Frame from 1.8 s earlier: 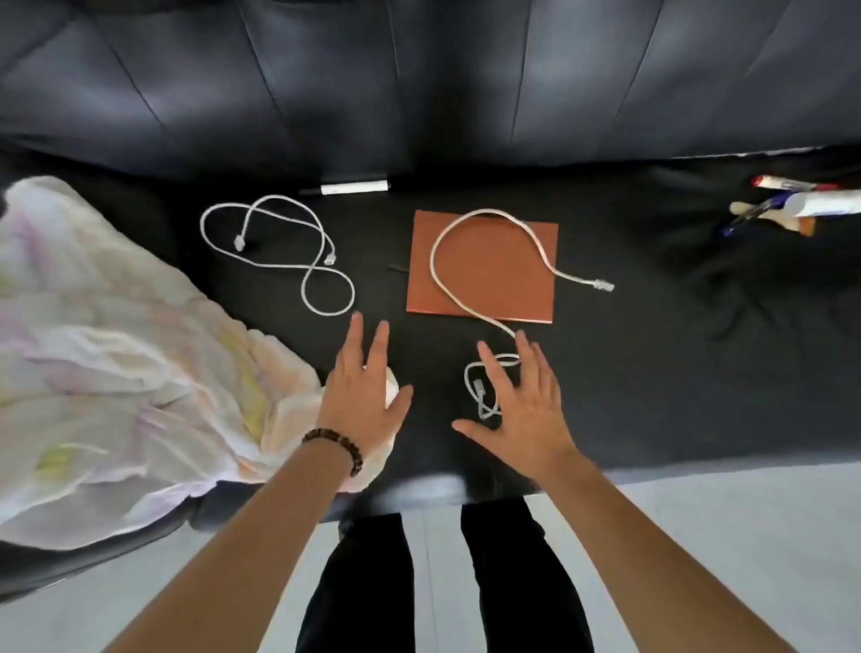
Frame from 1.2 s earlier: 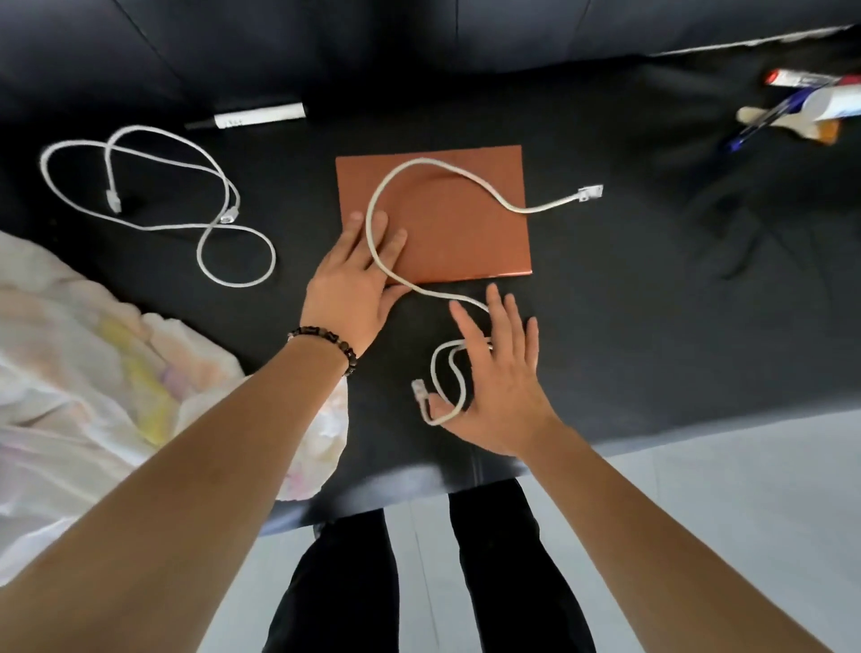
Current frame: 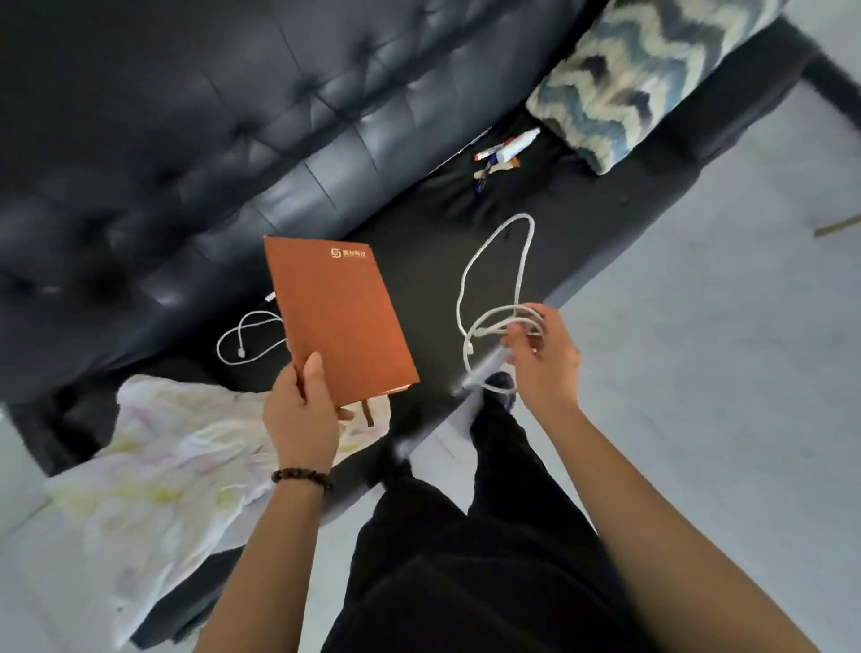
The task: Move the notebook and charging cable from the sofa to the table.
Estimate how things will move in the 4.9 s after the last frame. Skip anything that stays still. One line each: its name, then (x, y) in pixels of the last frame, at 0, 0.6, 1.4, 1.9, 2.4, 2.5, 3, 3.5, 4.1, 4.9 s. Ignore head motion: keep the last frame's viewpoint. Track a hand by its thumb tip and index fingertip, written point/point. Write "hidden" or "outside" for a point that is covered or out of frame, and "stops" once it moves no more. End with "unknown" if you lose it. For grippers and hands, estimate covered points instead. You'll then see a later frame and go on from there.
orange-brown notebook: (340, 320) outside outside outside outside outside outside outside outside outside
white cable with clear plugs: (500, 307) outside outside outside outside outside outside outside outside outside
left hand: (312, 353)/(328, 374) outside/(840, 359) outside outside outside outside outside outside outside outside
right hand: (516, 320)/(517, 308) outside outside outside outside outside outside outside outside outside

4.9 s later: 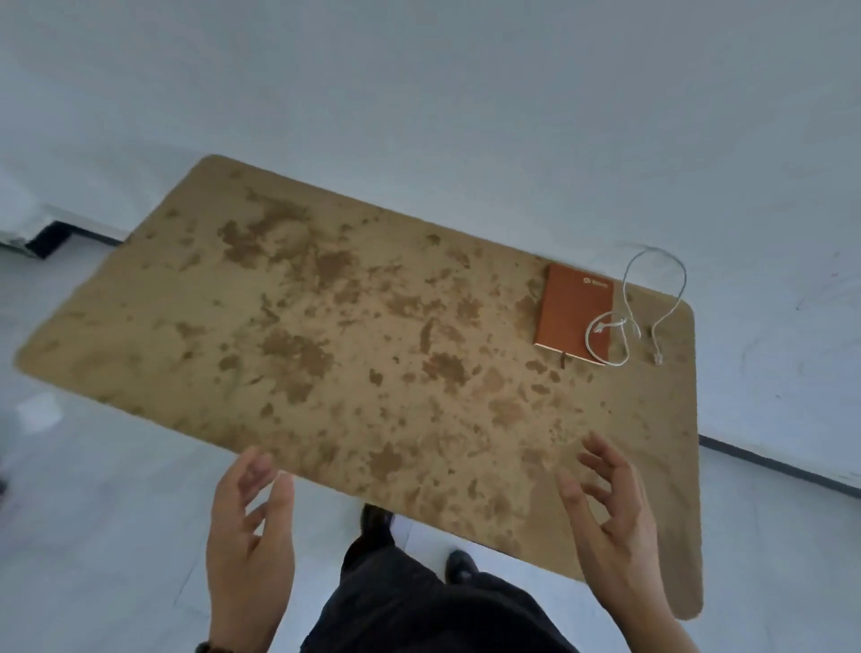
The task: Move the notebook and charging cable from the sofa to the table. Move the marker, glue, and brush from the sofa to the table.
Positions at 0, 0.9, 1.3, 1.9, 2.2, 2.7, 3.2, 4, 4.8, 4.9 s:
right hand: (563, 472)/(586, 436) outside outside outside outside outside outside outside unknown

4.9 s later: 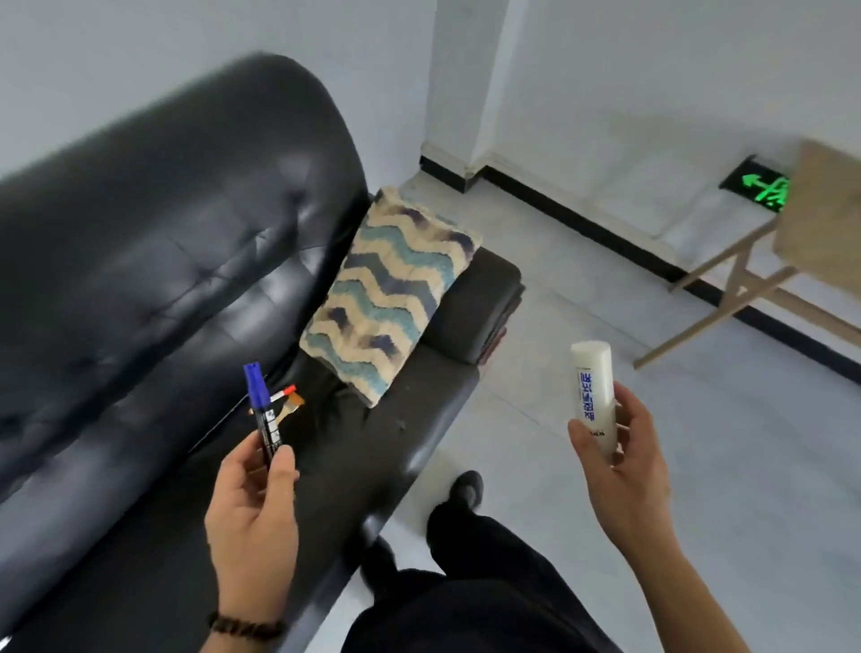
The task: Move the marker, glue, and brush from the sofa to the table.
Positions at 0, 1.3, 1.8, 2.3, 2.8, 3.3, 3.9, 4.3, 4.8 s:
blue marker: (266, 421) outside outside outside outside outside outside stops
white glue bottle: (595, 400) outside outside outside outside outside stops
left hand: (283, 451)/(271, 428) outside outside outside outside outside outside outside outside
right hand: (576, 423)/(607, 384) outside outside outside outside outside outside outside outside

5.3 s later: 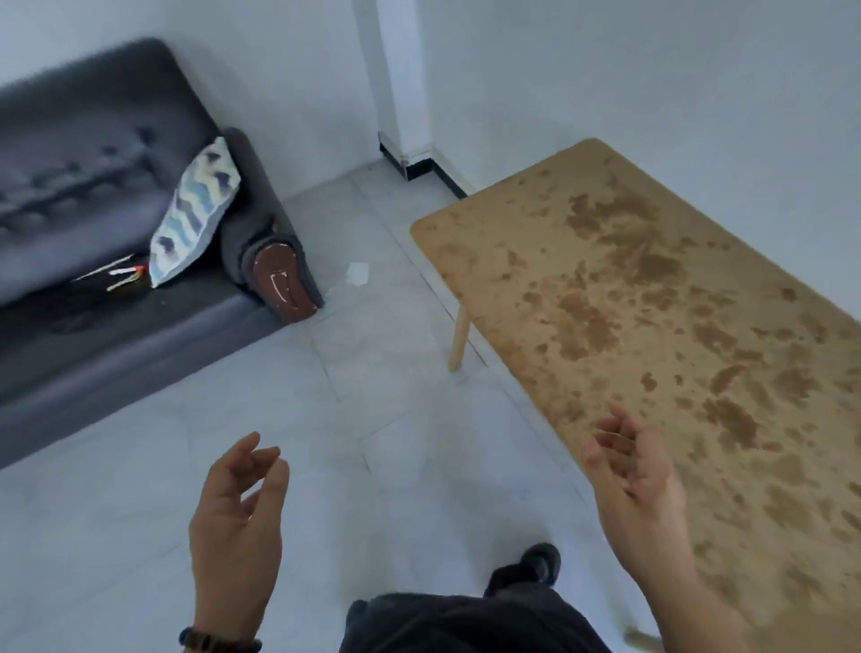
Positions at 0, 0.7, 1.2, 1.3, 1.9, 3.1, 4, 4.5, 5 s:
wooden-handled brush: (125, 281) (125, 281) (125, 281) (125, 281) (125, 281) (98, 276) outside outside (87, 218)
white marker with red cap: (126, 271) (126, 271) (126, 271) (126, 271) (126, 271) (114, 257) outside outside (107, 368)
left hand: (281, 466)/(268, 439) outside outside outside outside (99, 285)/(99, 285) outside outside (108, 237)/(100, 229)
right hand: (586, 440)/(607, 411) (30, 496)/(52, 449) outside outside outside (123, 264)/(131, 267) outside outside (100, 404)/(107, 408)

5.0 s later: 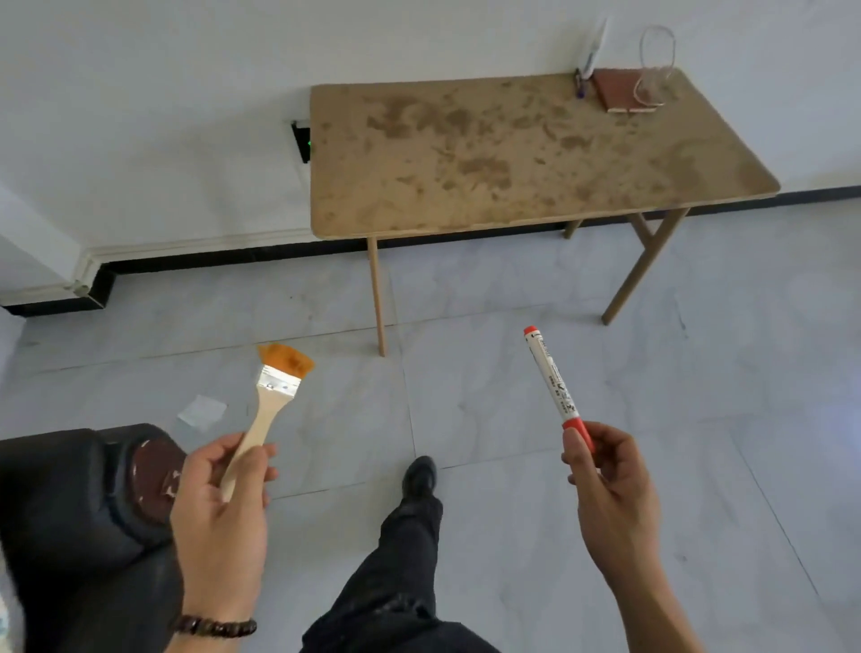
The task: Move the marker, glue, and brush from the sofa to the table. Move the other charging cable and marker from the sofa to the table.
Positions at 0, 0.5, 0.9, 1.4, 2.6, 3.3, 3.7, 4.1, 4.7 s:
wooden-handled brush: (268, 408) (536, 98) (635, 19) (609, 66) (684, 1) hidden hidden hidden hidden
white marker with red cap: (557, 385) (712, 150) (749, 45) (653, 58) outside hidden hidden hidden hidden
left hand: (255, 446)/(251, 438) (515, 130)/(516, 122) (608, 58)/(615, 49) (596, 88)/(599, 86) (653, 68)/(629, 60) outside outside outside unknown
right hand: (572, 430)/(573, 430) (708, 194)/(711, 194) (745, 79)/(747, 82) (657, 84)/(653, 89) (728, 50)/(714, 44) (767, 194)/(729, 189) (830, 467)/(780, 457) outside unknown

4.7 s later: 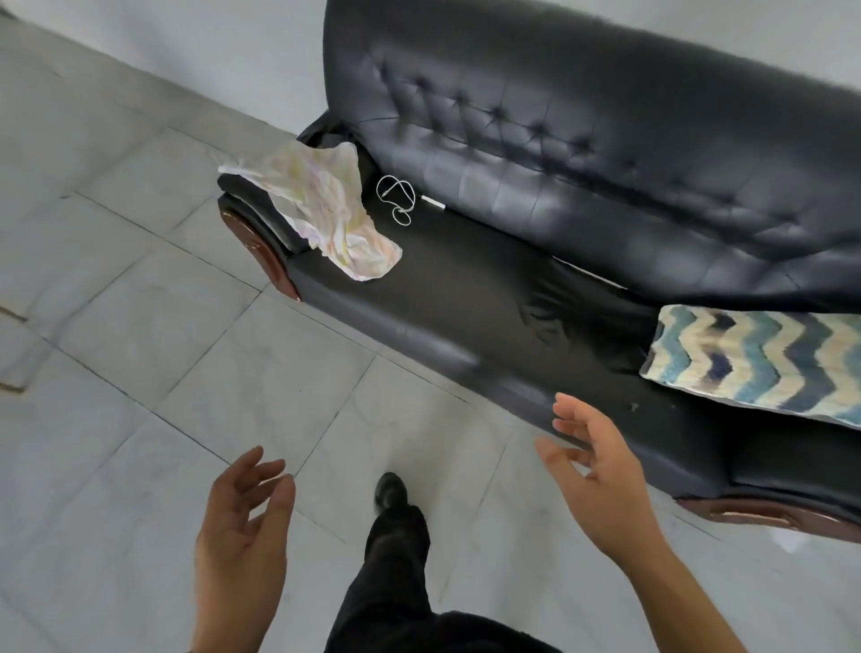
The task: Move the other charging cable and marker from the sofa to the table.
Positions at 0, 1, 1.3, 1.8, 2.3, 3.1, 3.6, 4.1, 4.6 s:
white USB charging cable: (397, 198) (397, 198) (397, 198) (396, 205) (385, 215) outside (361, 60) (437, 250) outside
white marker with black cap: (430, 201) (430, 201) (430, 201) (426, 199) (419, 224) (458, 57) (386, 212) outside outside
left hand: (286, 478)/(267, 448) (348, 124)/(346, 110) (378, 186)/(376, 181) (405, 218)/(399, 212) (384, 226)/(384, 227) outside (347, 75)/(347, 64) (406, 273)/(403, 266) outside
right hand: (540, 440)/(554, 397) (441, 157)/(448, 146) (423, 191)/(429, 184) (424, 202)/(433, 202) (417, 223)/(420, 231) (448, 67)/(453, 64) (373, 215)/(379, 213) (181, 634)/(180, 648) outside

